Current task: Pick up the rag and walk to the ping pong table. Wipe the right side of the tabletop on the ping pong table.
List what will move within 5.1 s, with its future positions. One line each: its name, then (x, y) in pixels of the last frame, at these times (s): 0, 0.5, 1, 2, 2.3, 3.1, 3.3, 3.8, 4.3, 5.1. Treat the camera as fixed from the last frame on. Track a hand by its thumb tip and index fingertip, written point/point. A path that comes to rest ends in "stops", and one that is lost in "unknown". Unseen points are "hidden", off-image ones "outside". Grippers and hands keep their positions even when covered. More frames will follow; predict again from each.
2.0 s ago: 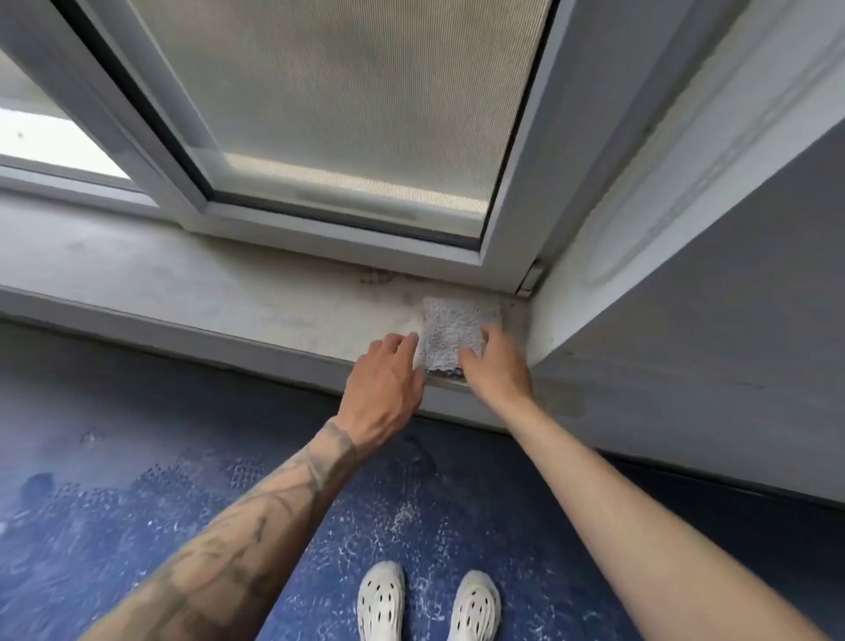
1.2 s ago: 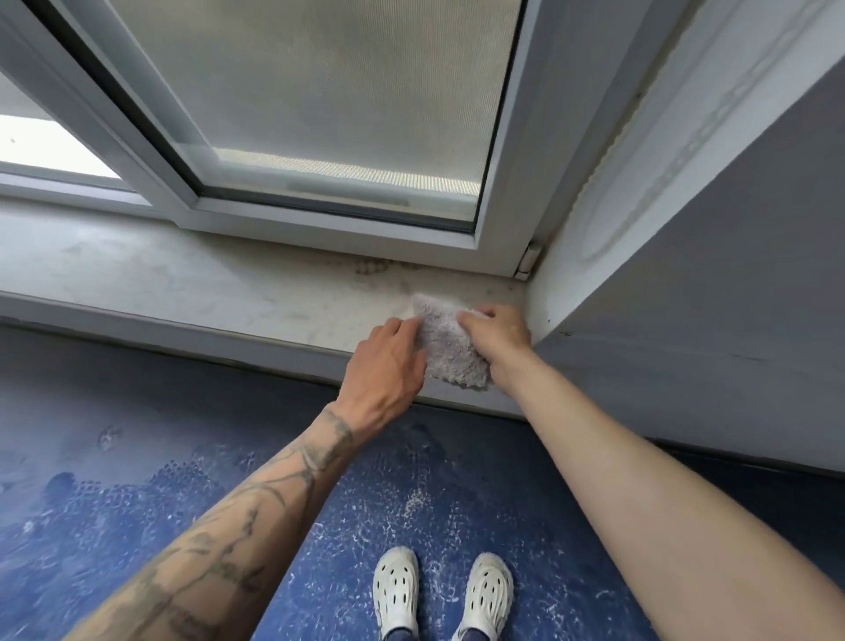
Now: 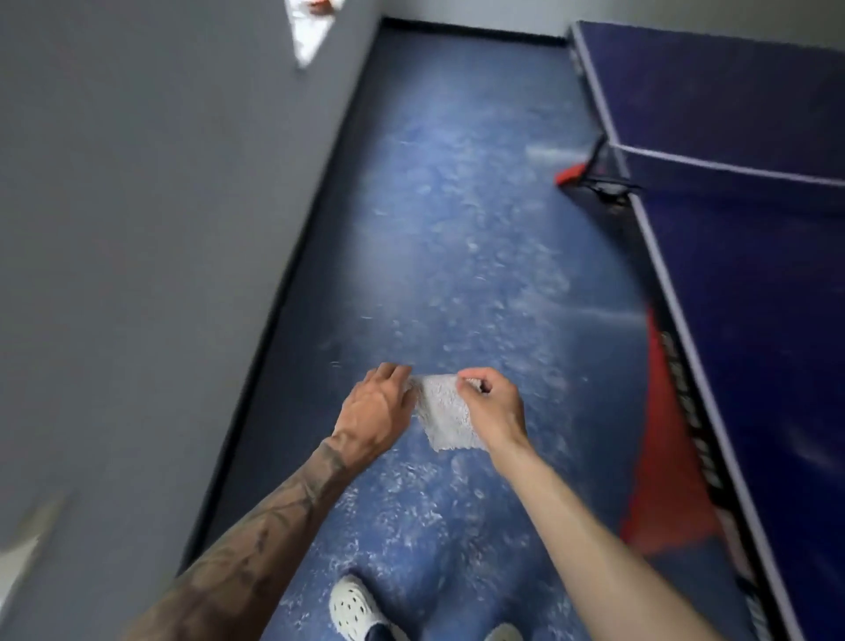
light grey rag with scalloped edges: (452, 411) (829, 546) outside outside outside outside outside outside outside outside
left hand: (411, 388)/(408, 371) (792, 491)/(781, 458) outside outside outside outside outside outside outside outside
right hand: (459, 385)/(456, 379) outside outside outside outside outside outside outside outside outside

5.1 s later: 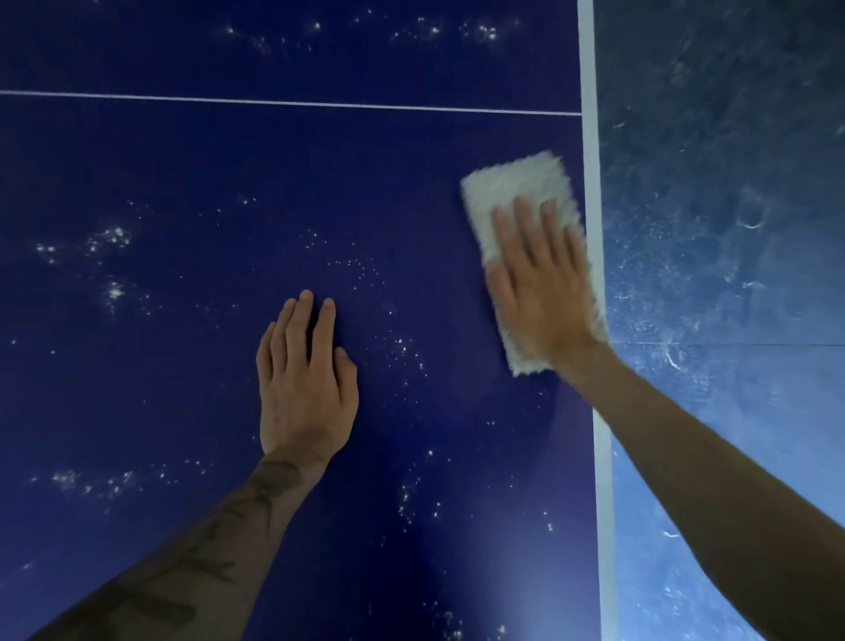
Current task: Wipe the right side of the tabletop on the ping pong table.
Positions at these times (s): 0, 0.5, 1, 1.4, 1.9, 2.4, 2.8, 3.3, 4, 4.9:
light grey rag with scalloped edges: (533, 263) (566, 284) (522, 299) (500, 348) (514, 352) (528, 371) (450, 415) (470, 438) (525, 390) (544, 488)
left hand: (332, 347)/(316, 303) (331, 348)/(317, 303) (330, 348)/(315, 303) (327, 348)/(310, 304) (317, 433)/(295, 388) (315, 436)/(295, 390) (315, 436)/(296, 388) (315, 436)/(296, 389) (314, 434)/(296, 391) (307, 535)/(293, 481)
right hand: (494, 258)/(504, 205) (529, 273)/(547, 222) (488, 290)/(504, 238) (457, 345)/(459, 289) (473, 345)/(481, 288) (490, 363)/(503, 307) (409, 415)/(406, 359) (430, 436)/(432, 379) (483, 368)/(517, 317) (505, 467)/(539, 414)

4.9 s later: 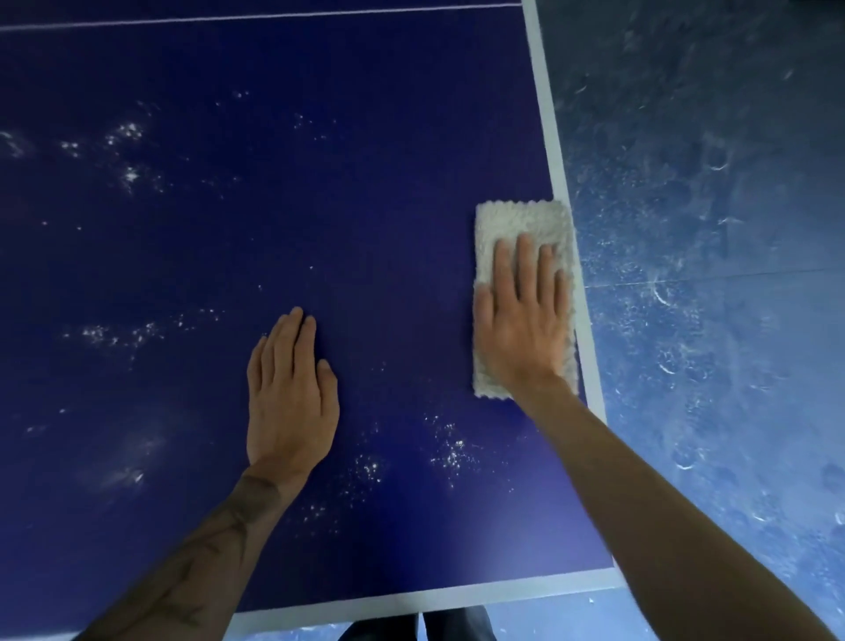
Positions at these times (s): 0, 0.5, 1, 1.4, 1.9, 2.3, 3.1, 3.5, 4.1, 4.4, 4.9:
light grey rag with scalloped edges: (524, 299) (474, 308) (527, 323) (553, 366) (555, 381) (555, 432) (409, 435) (518, 422) (501, 475) (562, 481) (458, 506)
left hand: (315, 360)/(299, 321) (310, 361)/(300, 320) (310, 362)/(301, 322) (310, 361)/(301, 321) (312, 361)/(301, 321) (308, 373)/(298, 330) (290, 408)/(286, 362) (290, 408)/(285, 362) (291, 410)/(286, 364) (290, 410)/(285, 362) (282, 408)/(279, 363)
right hand: (486, 280)/(512, 235) (435, 296)/(454, 248) (488, 304)/(513, 258) (516, 354)/(532, 305) (518, 365)/(538, 318) (514, 419)/(526, 369) (366, 430)/(384, 374) (477, 398)/(512, 353) (461, 463)/(482, 407) (525, 468)/(547, 417) (420, 494)/(445, 438)

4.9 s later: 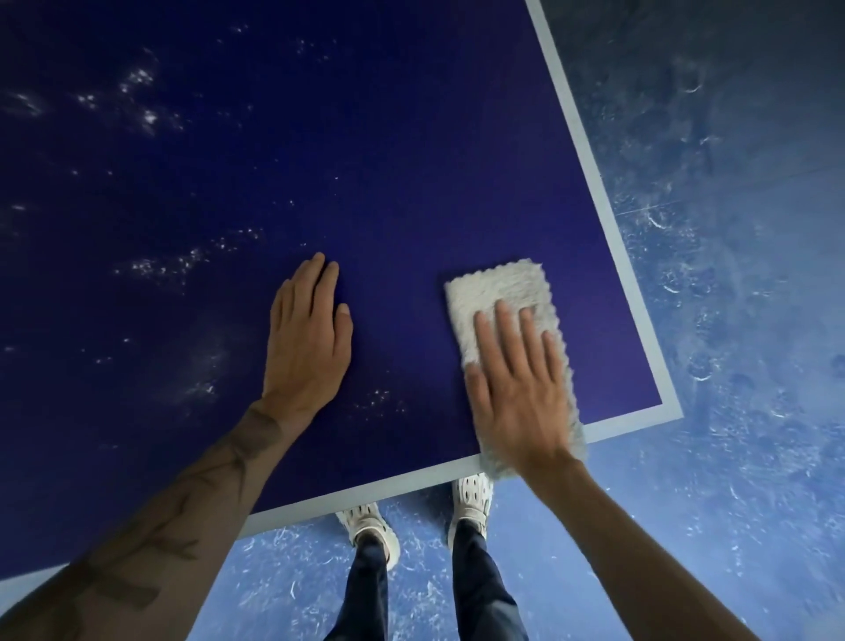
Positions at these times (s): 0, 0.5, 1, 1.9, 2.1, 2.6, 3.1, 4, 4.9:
light grey rag with scalloped edges: (514, 367) (429, 371) (408, 352) (317, 315) (364, 222) (364, 177) (350, 146) (315, 110) (258, 85)
left hand: (335, 305)/(325, 266) (200, 326)/(183, 288) (198, 329)/(185, 293) (177, 256)/(158, 221) (181, 233)/(164, 203) (184, 237)/(170, 206) (180, 204)/(162, 176) (177, 181)/(160, 154) (180, 186)/(163, 158)
right hand: (477, 362)/(490, 312) (392, 365)/(408, 315) (370, 340)/(392, 293) (279, 321)/(277, 273) (325, 215)/(343, 168) (326, 168)/(343, 124) (310, 136)/(324, 93) (277, 109)/(280, 69) (219, 92)/(214, 53)

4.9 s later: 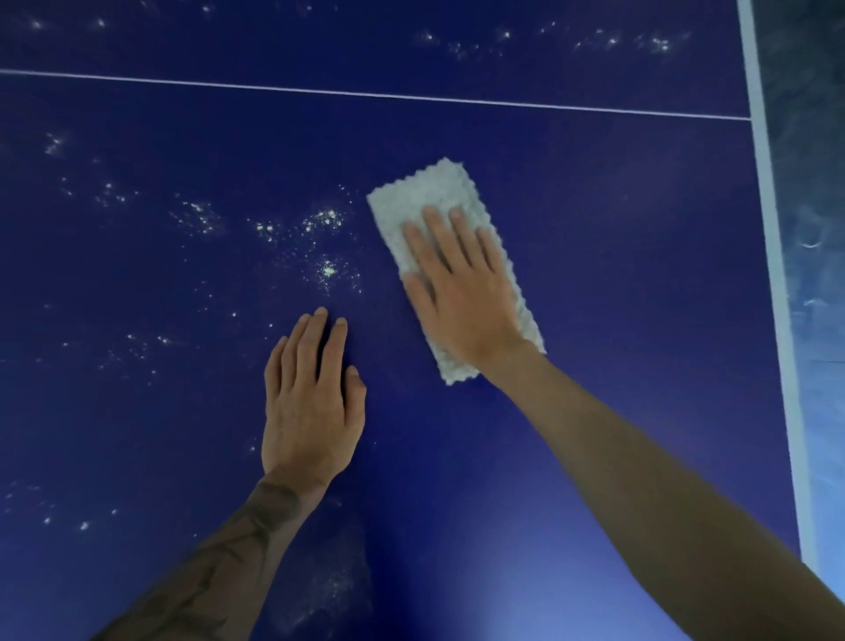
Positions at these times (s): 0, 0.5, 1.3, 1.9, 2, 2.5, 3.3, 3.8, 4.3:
light grey rag with scalloped edges: (456, 271) (475, 239) (453, 230) (364, 214) (304, 248) (289, 248) (388, 283) (380, 313) (397, 369)
left hand: (343, 367)/(329, 322) (343, 367)/(329, 322) (341, 366)/(328, 323) (238, 377)/(230, 332) (238, 377)/(229, 331) (240, 377)/(230, 331) (239, 378)/(233, 341) (203, 424)/(193, 390) (198, 440)/(191, 400)
right hand: (414, 272)/(416, 221) (437, 237)/(442, 186) (412, 214)/(437, 166) (320, 197)/(345, 150) (256, 243)/(269, 191) (243, 245)/(256, 191) (348, 273)/(366, 222) (336, 307)/(351, 253) (357, 362)/(368, 308)

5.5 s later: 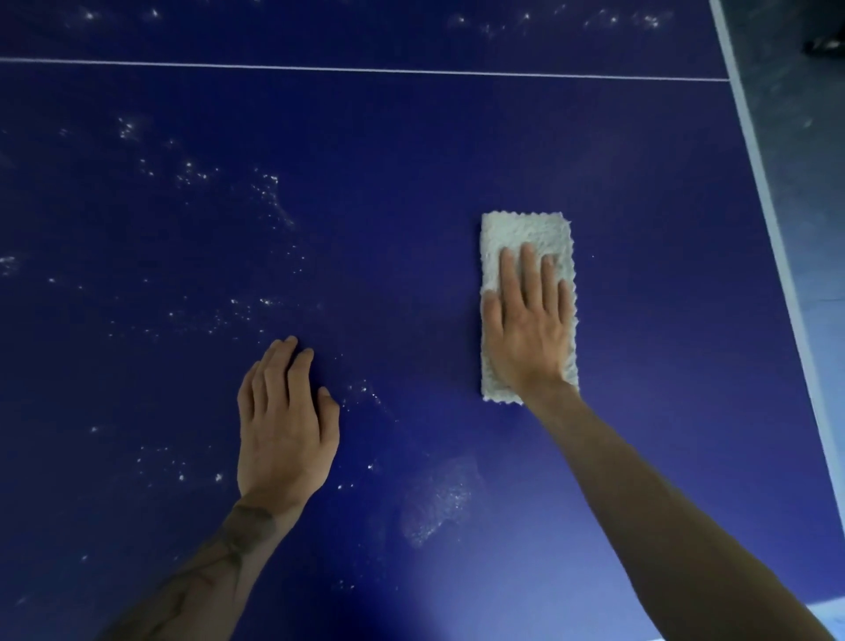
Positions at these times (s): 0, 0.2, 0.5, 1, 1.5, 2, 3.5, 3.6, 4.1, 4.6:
light grey rag with scalloped edges: (528, 307) (495, 346) (577, 292) (531, 312) (503, 396) (447, 459) (407, 576) (461, 585) (412, 598) (406, 583)
left hand: (312, 389)/(297, 356) (314, 390)/(297, 356) (314, 390)/(297, 356) (316, 389)/(299, 355) (311, 390)/(299, 357) (293, 493)/(283, 447) (293, 494)/(287, 454) (293, 494)/(287, 453) (273, 600)/(265, 547) (272, 598)/(263, 545)
right hand: (494, 291)/(513, 248) (461, 340)/(464, 293) (542, 277)/(557, 237) (495, 308)/(496, 261) (463, 392)/(463, 340) (407, 456)/(408, 400) (361, 575)/(367, 512) (416, 580)/(422, 515) (364, 605)/(366, 540) (359, 586)/(374, 516)

